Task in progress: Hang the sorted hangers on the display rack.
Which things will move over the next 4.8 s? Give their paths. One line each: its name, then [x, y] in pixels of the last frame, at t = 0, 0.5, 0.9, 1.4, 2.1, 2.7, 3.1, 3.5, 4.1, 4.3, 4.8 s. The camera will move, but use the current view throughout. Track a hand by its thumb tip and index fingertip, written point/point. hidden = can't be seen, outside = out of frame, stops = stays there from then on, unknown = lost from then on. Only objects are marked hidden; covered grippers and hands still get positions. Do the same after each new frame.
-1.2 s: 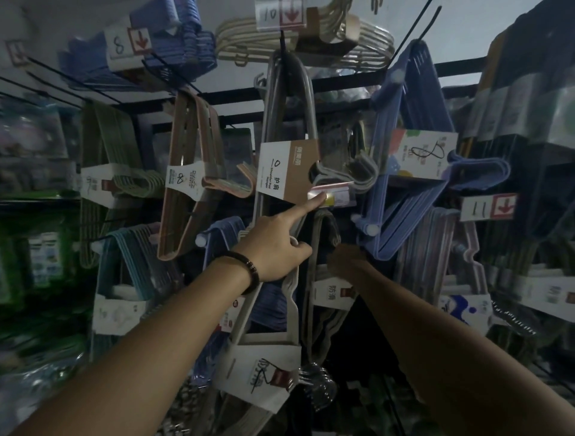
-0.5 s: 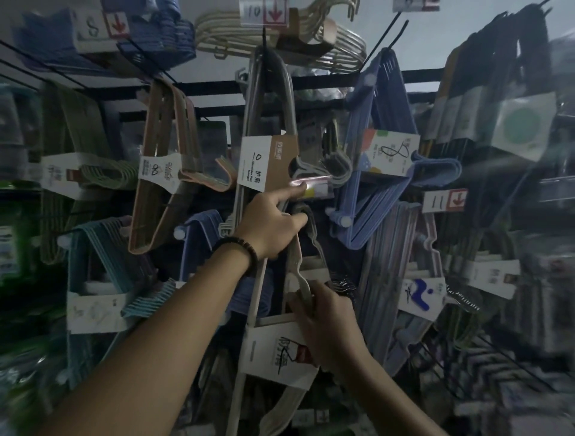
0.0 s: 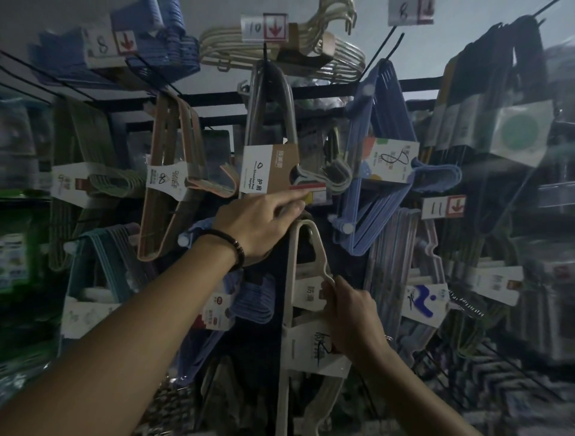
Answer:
beige hanger bundle with white label: [314, 343] [329, 319] [320, 313] [314, 298] [303, 299] stops
left hand: [303, 199]/[310, 184] [272, 223]/[309, 179] [281, 230]/[307, 180] [281, 223]/[306, 179] outside unknown
right hand: [323, 281]/[326, 295] [335, 262]/[341, 273] [329, 269]/[332, 275] [327, 270]/[327, 272] outside unknown

